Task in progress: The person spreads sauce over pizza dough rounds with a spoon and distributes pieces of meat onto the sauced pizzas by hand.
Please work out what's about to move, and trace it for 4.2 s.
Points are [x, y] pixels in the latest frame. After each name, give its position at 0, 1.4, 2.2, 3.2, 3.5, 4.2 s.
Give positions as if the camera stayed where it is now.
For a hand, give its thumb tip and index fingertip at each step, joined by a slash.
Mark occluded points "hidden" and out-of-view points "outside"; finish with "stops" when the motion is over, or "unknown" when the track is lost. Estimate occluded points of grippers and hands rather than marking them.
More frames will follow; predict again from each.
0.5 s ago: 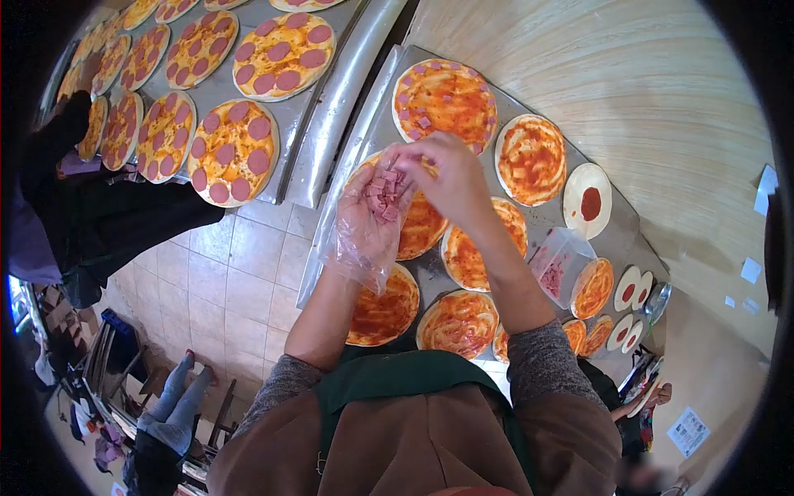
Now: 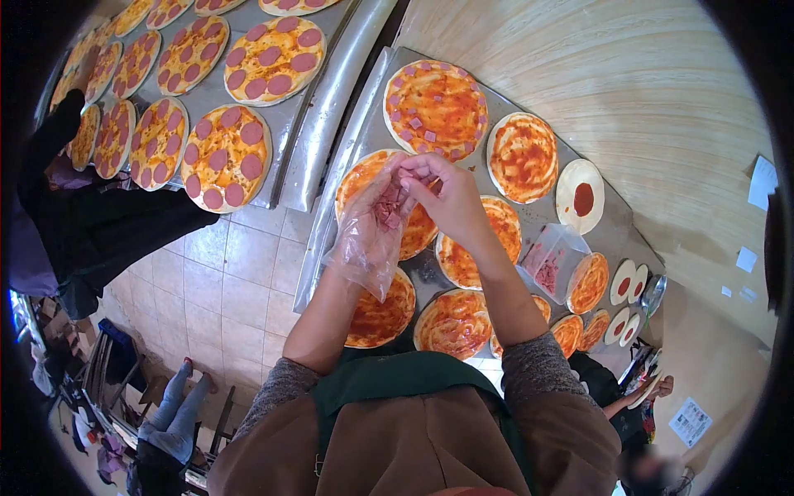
handful of diced pink ham: [391, 206] [370, 212] stops
left hand: [382, 171]/[402, 159] [361, 178]/[383, 164] stops
right hand: [405, 181]/[408, 171] [447, 126]/[453, 126] [470, 128]/[467, 130] [464, 131]/[468, 128] [477, 124]/[477, 120] [474, 108]/[479, 107]

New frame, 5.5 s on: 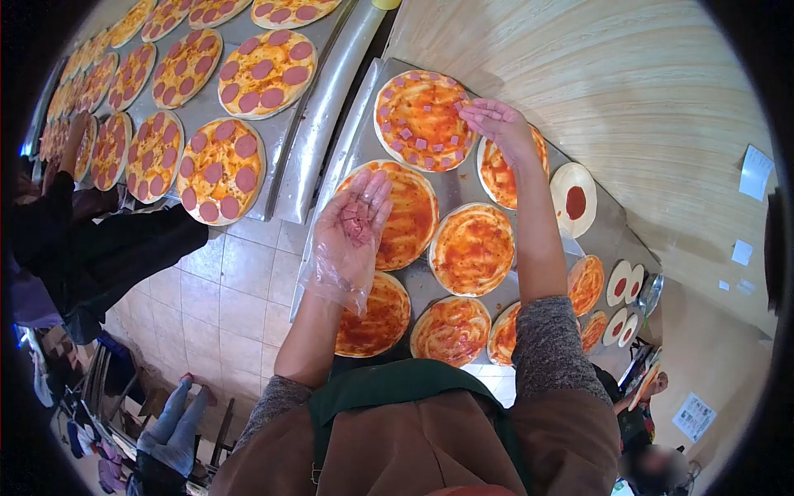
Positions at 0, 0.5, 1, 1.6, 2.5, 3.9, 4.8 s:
handful of diced pink ham: [356, 222] [353, 224] [357, 215] [352, 216] [328, 223] [340, 224] [350, 213]
left hand: [347, 191]/[368, 173] [343, 194]/[365, 174] [331, 183]/[365, 160] [332, 181]/[362, 161] [308, 191]/[336, 171] [316, 188]/[347, 167] [336, 179]/[362, 161]
right hand: [477, 115]/[475, 102] [462, 120]/[479, 116] [374, 196]/[375, 186] [402, 152]/[398, 148] [405, 99]/[409, 97] [428, 88]/[432, 86] [433, 111]/[430, 108]

